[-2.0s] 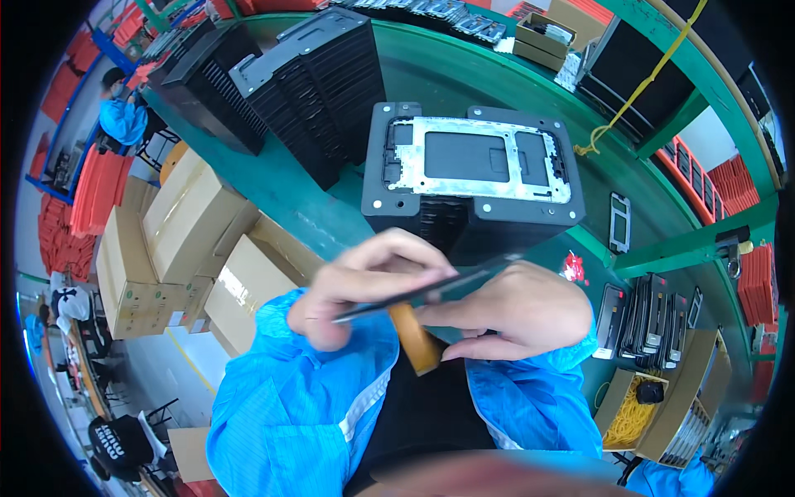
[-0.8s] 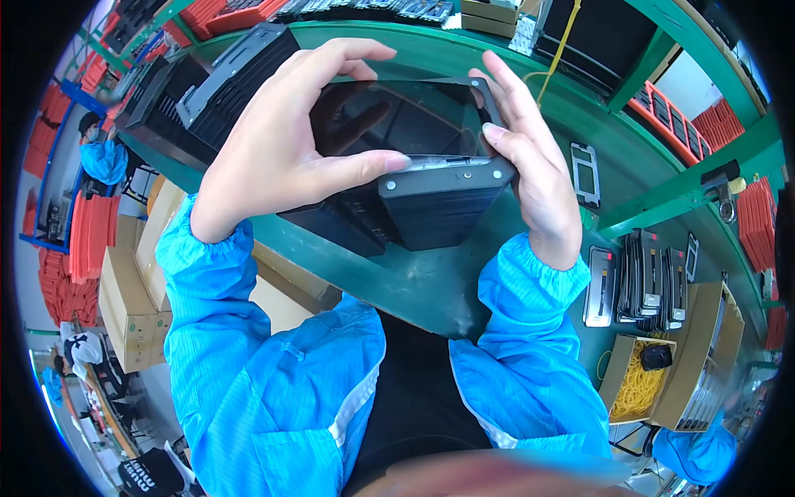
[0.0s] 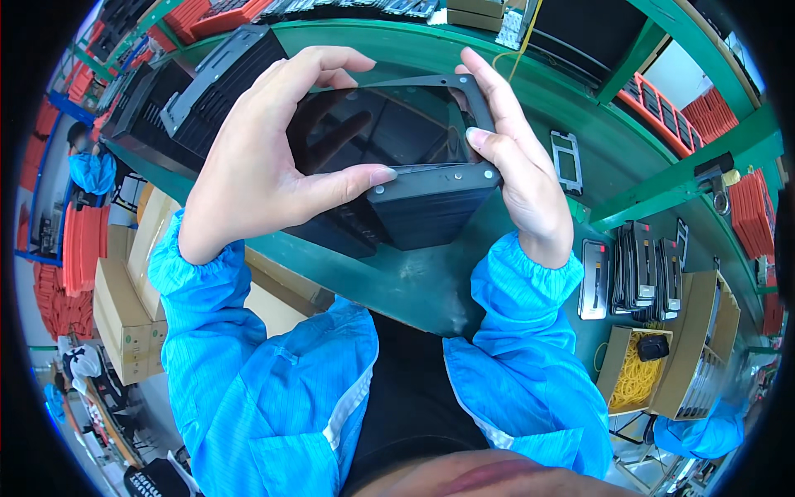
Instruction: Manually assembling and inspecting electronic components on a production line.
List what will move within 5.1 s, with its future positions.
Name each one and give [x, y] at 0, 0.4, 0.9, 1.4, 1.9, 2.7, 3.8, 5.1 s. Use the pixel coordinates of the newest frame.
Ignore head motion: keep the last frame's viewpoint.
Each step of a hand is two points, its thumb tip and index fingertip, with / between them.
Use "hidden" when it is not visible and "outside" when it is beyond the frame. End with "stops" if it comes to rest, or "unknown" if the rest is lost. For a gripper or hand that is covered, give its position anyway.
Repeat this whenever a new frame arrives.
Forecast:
phone screen panel: [379, 128] [377, 140] [401, 139] [373, 143] [359, 147] [361, 173] hidden hidden
black fixture tray: [388, 149] [388, 149] [386, 153] [354, 154] [341, 158] [385, 174] hidden hidden
hook tool on yellow rubber cord: [509, 89] [509, 89] [509, 89] [509, 89] [545, 170] [419, 276] [530, 102] [452, 102]
silver phone midframe: [566, 163] [566, 163] [566, 163] [566, 163] [566, 163] [566, 163] [566, 163] [508, 131]
left hand: [365, 173]/[365, 61] [309, 162]/[311, 77] [289, 169]/[306, 118] [251, 161]/[286, 119] [245, 160]/[285, 127] [362, 274]/[313, 177] [333, 219]/[358, 193] [356, 257]/[362, 241]
right hand: [480, 138]/[465, 57] [477, 139]/[464, 66] [474, 154]/[462, 89] [523, 87]/[543, 66] [546, 174]/[531, 151] [438, 337]/[423, 333] [487, 92]/[478, 87] [522, 121]/[526, 120]

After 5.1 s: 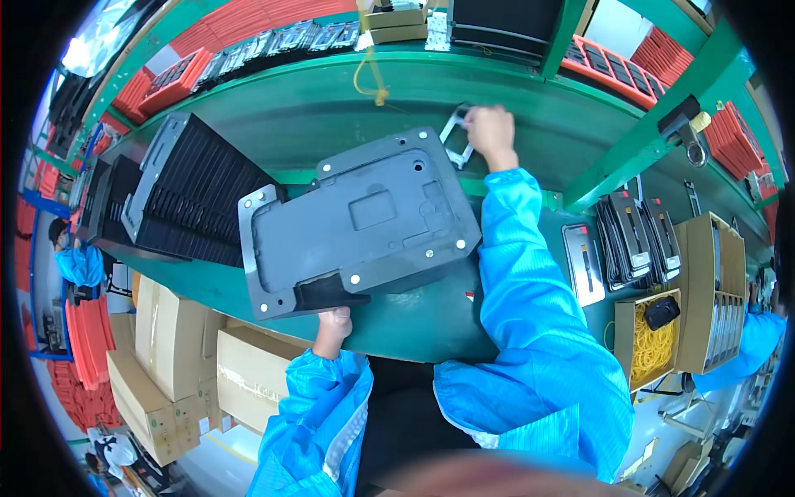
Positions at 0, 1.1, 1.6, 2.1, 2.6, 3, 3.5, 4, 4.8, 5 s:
silver phone midframe: [458, 137] [360, 208] [379, 171] [374, 187] [362, 196] [299, 228] [351, 216] stops
phone screen panel: [583, 263] hidden hidden hidden hidden hidden [579, 262] [571, 268] [444, 360] [446, 373]
left hand: [340, 306]/[343, 287] [364, 286]/[334, 243] [371, 288]/[330, 235] [372, 289]/[330, 236] [372, 290]/[330, 236] [367, 288]/[329, 241] [370, 329]/[375, 323] [450, 370]/[460, 359] [449, 376]/[447, 327] [440, 367]/[450, 323]
right hand: [469, 123]/[471, 121] [398, 187]/[421, 180] [409, 174]/[429, 160] [398, 195]/[413, 174] [347, 179]/[365, 150] [271, 231]/[258, 190] [570, 288]/[581, 275] [576, 290]/[589, 263] [444, 339]/[437, 333] [454, 353]/[448, 348]

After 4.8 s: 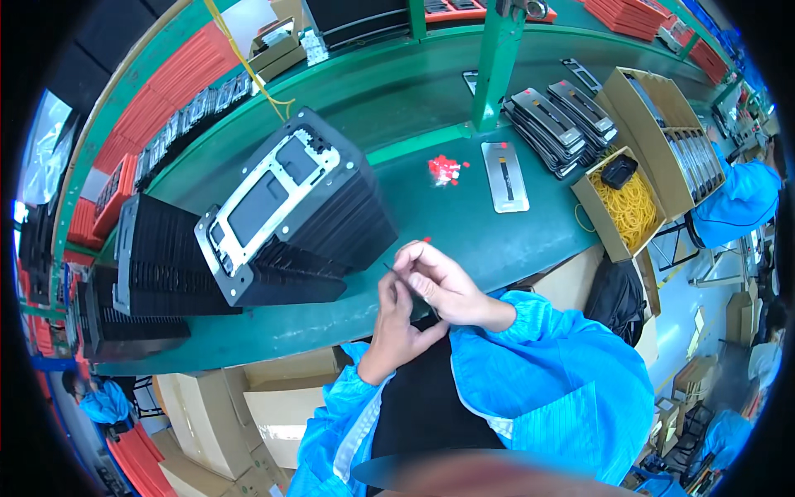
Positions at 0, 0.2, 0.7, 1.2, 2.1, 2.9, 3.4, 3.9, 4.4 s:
hook tool on yellow rubber cord: [286, 118] [286, 118] [286, 118] [286, 118] [286, 118] [286, 118] [286, 118] [286, 118] [330, 64]
phone screen panel: [410, 288] [422, 303] [404, 302] [255, 307] [248, 181] [264, 185] [265, 194] [268, 200] [274, 197]
left hand: [445, 320]/[411, 269] [435, 317]/[416, 267] [376, 322]/[413, 293] [212, 400]/[244, 267] [256, 213]/[208, 147] [273, 222]/[216, 148] [271, 231]/[215, 155] [230, 261]/[217, 211] [221, 256]/[216, 223]
right hand: [408, 276]/[401, 274] [423, 284]/[418, 283] [434, 143]/[439, 142] [375, 338]/[315, 339] [343, 79]/[310, 75] [325, 142]/[295, 99] [327, 150]/[292, 108] [329, 135]/[295, 102] [343, 71]/[329, 77]

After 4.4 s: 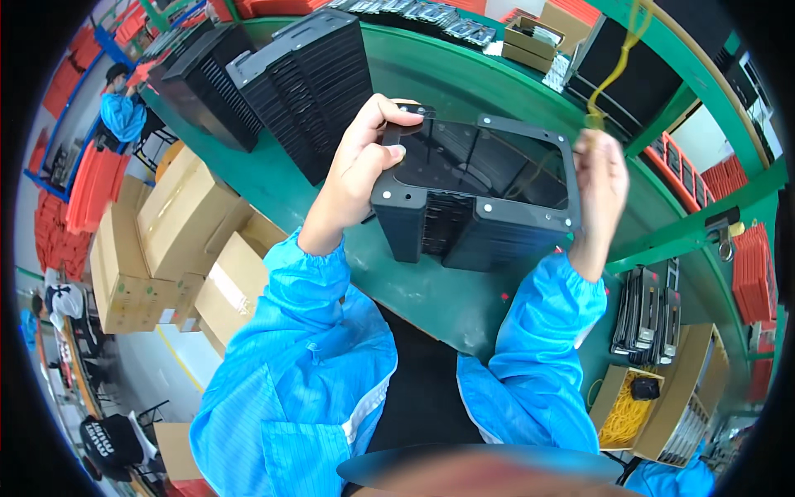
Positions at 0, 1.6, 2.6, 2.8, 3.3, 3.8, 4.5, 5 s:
hook tool on yellow rubber cord: [595, 124] [641, 192] [563, 141] stops
phone screen panel: [478, 163] [371, 168] hidden hidden [364, 181] hidden hidden hidden
black fixture tray: [476, 173] [364, 173] [340, 182] [346, 183] [360, 184] [360, 184] [360, 184] hidden
silver phone midframe: [652, 245] [652, 245] [571, 179] [580, 188] [530, 199] [476, 162] [480, 169] [480, 169]
phone screen panel: [598, 302] [598, 302] [598, 302] [598, 302] hidden hidden [589, 304] [501, 338]
left hand: [388, 148]/[409, 120] [375, 187]/[364, 154] [366, 218]/[359, 178] [372, 214]/[360, 172] [363, 214]/[334, 110] [440, 239]/[410, 149] [315, 334]/[364, 319] [470, 352]/[476, 339]
right hand: [600, 141]/[583, 129] [655, 200]/[640, 182] [577, 183]/[579, 181] [594, 191]/[594, 191] [580, 171]/[592, 166] [503, 161]/[529, 175] [560, 318]/[577, 303] [467, 377]/[486, 352]

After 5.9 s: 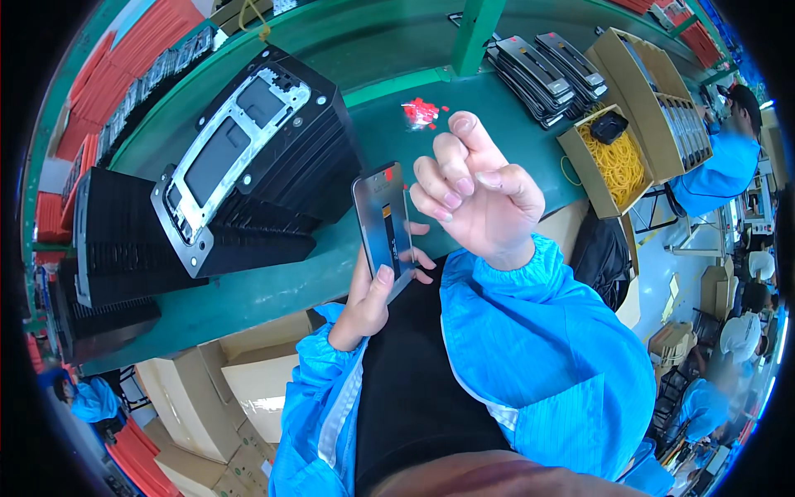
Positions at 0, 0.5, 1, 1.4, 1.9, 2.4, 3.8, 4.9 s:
phone screen panel: [385, 231] [388, 231] [383, 222] [401, 214] [385, 217] [316, 230] [253, 110] [251, 156]
left hand: [383, 266]/[402, 217] [382, 263]/[404, 217] [318, 254]/[397, 212] [396, 279]/[391, 207] [353, 256]/[382, 209] [263, 307]/[312, 207] [243, 144]/[187, 83] [175, 216]/[125, 159]
right hand: [490, 177]/[461, 126] [472, 177]/[452, 124] [406, 262]/[370, 220] [421, 205]/[392, 169] [414, 121]/[421, 120] [396, 278]/[343, 267] [314, 27]/[292, 27] [306, 84]/[270, 42]

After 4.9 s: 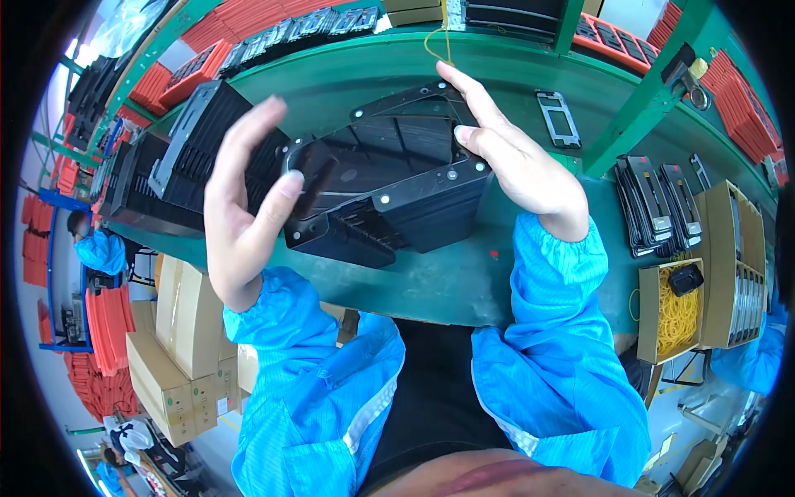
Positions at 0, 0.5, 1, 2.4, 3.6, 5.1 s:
hook tool on yellow rubber cord: [448, 65] [448, 65] [542, 153] [529, 114] [536, 100] [454, 95]
phone screen panel: [379, 155] [379, 155] [379, 156] [320, 203] hidden [315, 203]
black fixture tray: [384, 164] [383, 165] [379, 165] [315, 211] [294, 226] [312, 211]
silver phone midframe: [558, 119] [558, 119] [558, 119] [558, 119] [558, 119] [417, 199]
left hand: [300, 184]/[273, 104] [295, 200]/[305, 146] [300, 198]/[317, 151] [335, 230]/[304, 195] [331, 245]/[308, 216] [388, 244]/[349, 188]
right hand: [466, 133]/[447, 71] [486, 73]/[478, 57] [648, 147]/[569, 123] [525, 94]/[515, 99] [525, 65]/[521, 66] [420, 174]/[435, 156]

